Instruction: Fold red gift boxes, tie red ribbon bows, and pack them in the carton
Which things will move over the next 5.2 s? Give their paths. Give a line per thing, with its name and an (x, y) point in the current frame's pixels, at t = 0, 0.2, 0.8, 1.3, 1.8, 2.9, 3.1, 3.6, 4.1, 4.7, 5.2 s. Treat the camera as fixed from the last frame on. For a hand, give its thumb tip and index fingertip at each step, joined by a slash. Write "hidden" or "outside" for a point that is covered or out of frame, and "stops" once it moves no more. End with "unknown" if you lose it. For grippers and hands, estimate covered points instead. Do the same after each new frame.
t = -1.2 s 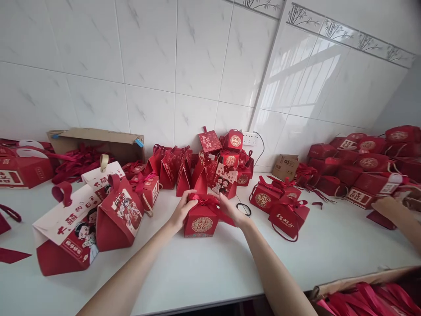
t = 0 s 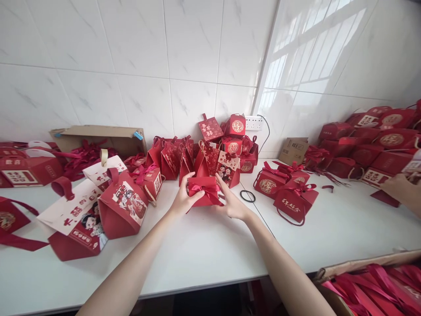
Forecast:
left hand: (204, 190)/(195, 173) (202, 189)/(193, 175) (201, 189)/(194, 179) (197, 186)/(194, 178) (203, 192)/(194, 179) (203, 191)/(194, 181) (203, 192)/(194, 181) (204, 192)/(195, 181) (204, 192)/(195, 180) (206, 191)/(196, 177) (195, 185)/(193, 191)
right hand: (214, 206)/(216, 172) (226, 188)/(223, 175) (189, 209)/(190, 223) (192, 207)/(198, 219) (190, 222)/(193, 231) (214, 206)/(220, 209) (216, 206)/(222, 210) (219, 208)/(225, 208) (218, 209)/(226, 208) (217, 186)/(223, 194) (216, 186)/(222, 191)

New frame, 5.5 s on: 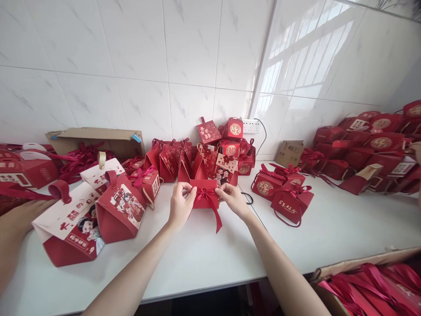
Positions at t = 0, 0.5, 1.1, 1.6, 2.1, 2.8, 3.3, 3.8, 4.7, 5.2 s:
red gift box with gold rope handle: (204, 195) (205, 194) (205, 193) (205, 193) (208, 187) (282, 276) outside outside outside outside
left hand: (194, 188)/(191, 190) (196, 187)/(193, 187) (191, 189)/(189, 196) (192, 188)/(191, 194) (210, 206)/(210, 210) (182, 183)/(180, 187) (244, 238)/(252, 214) unknown
right hand: (215, 188)/(221, 194) (215, 188)/(221, 194) (216, 188)/(221, 194) (211, 202)/(218, 177) (208, 206)/(223, 169) (303, 260)/(269, 263) outside outside outside outside

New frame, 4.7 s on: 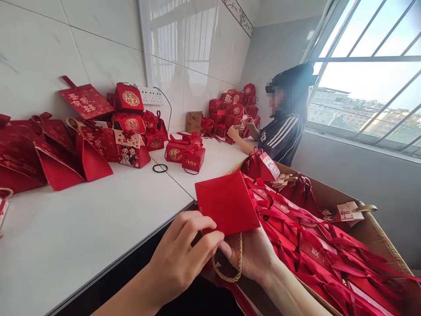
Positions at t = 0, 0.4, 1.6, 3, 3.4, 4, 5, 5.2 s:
red gift box with gold rope handle: (226, 205) (230, 210) (246, 208) (314, 184) (268, 186) (261, 168) (236, 173) (236, 173)
red gift box with red cord handle: (193, 158) (193, 158) (193, 158) (193, 158) (193, 158) (193, 158) (190, 161) (182, 168)
left hand: (212, 239)/(223, 232) (217, 243)/(219, 250) (213, 259)/(201, 275) unknown
right hand: (241, 201)/(217, 203) (244, 203)/(223, 209) (252, 204)/(229, 202) (320, 181)/(310, 182) (274, 191)/(265, 188) (269, 170)/(271, 165) (192, 163)/(195, 145) (190, 172)/(182, 151)

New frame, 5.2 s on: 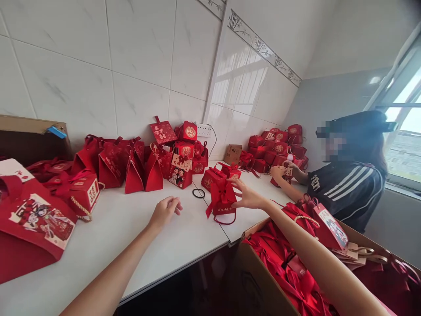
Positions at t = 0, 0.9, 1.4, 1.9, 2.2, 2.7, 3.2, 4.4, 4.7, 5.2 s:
red gift box with red cord handle: (223, 197) (204, 210) (208, 205) (207, 208) (206, 209) (237, 209) (308, 216) hidden hidden hidden
red gift box with gold emblem and bow: (210, 179) (210, 179) (210, 179) (210, 179) (210, 179) (210, 179) (210, 179) (211, 179) (207, 189) (195, 214)
left hand: (181, 199)/(181, 206) (180, 194)/(182, 196) (198, 217)/(189, 227) (194, 205)/(192, 205) (203, 227)/(204, 228) (179, 196)/(177, 203) (182, 200)/(180, 205) (180, 200)/(176, 208) (184, 202)/(181, 208) (184, 200)/(183, 193)
right hand: (231, 203)/(226, 180) (210, 222)/(210, 190) (213, 217)/(219, 188) (222, 217)/(216, 193) (217, 218)/(216, 194) (255, 207)/(242, 207) (321, 228)/(321, 212) (210, 182)/(222, 170) unknown

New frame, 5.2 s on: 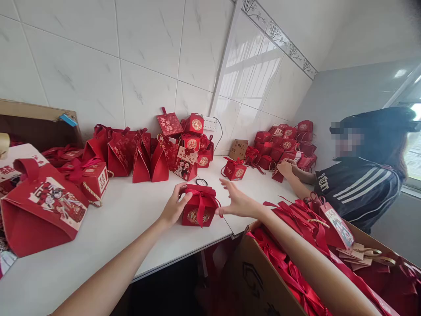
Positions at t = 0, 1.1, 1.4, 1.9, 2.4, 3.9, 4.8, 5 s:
left hand: (190, 191)/(188, 185) (203, 203)/(205, 199) (204, 200)/(205, 197) (203, 200)/(204, 196) (203, 199)/(203, 195) (203, 200)/(204, 196) (204, 203)/(205, 197) (199, 202)/(204, 188)
right hand: (215, 212)/(216, 181) (222, 216)/(221, 220) (221, 221)/(221, 231) (202, 233)/(207, 246) (199, 228)/(199, 230) (203, 219)/(210, 233) (213, 219)/(216, 182) (207, 223)/(206, 180)

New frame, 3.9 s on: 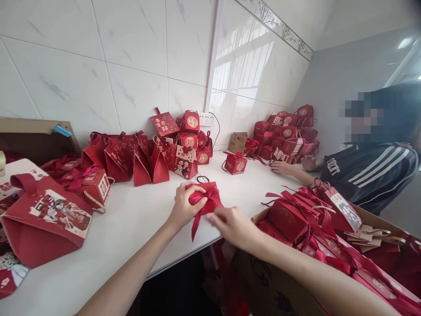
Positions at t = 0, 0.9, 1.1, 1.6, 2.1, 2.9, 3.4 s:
red gift box with gold emblem and bow: (206, 198) (205, 199) (205, 200) (209, 196) (214, 196) (293, 212) (287, 227)
left hand: (204, 197)/(204, 193) (205, 200)/(205, 195) (200, 200)/(204, 186) (197, 192)/(194, 193) (196, 202)/(201, 202) (181, 188)/(183, 190) (186, 191)/(188, 194)
right hand: (204, 216)/(213, 229) (215, 215)/(215, 178) (210, 219)/(205, 177) (213, 212)/(216, 177) (218, 213)/(226, 178) (305, 212)/(305, 196) (269, 235)/(294, 222)

